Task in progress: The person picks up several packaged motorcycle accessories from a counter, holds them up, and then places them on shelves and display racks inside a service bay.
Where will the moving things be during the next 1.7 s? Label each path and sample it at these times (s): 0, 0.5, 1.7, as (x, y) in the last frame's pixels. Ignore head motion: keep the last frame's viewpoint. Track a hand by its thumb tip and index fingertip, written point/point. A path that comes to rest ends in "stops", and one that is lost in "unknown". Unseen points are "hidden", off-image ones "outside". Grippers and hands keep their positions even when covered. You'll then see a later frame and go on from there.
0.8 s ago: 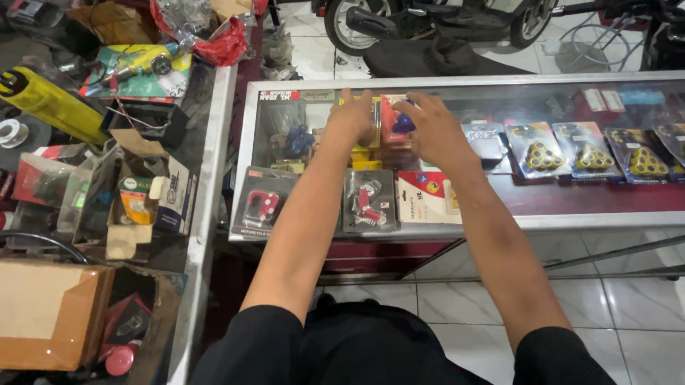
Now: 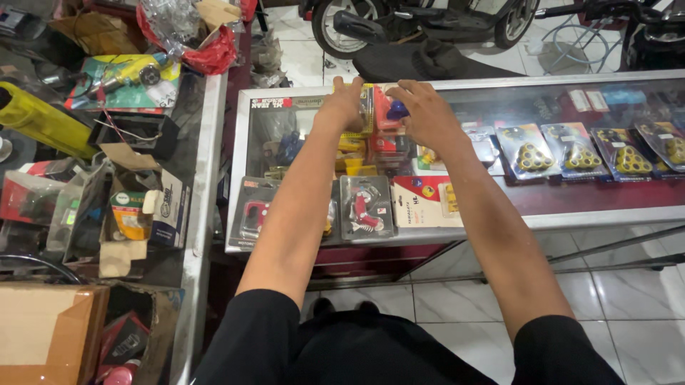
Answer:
yellow blister pack with silver part: (352, 108) (353, 105) (373, 107)
red blister pack with blue part: (396, 108) (396, 106) (414, 105)
left hand: (357, 126)/(358, 80) (357, 133)/(355, 81) (458, 139)/(460, 131)
right hand: (404, 125)/(389, 93) (405, 124)/(394, 87) (503, 148)/(489, 122)

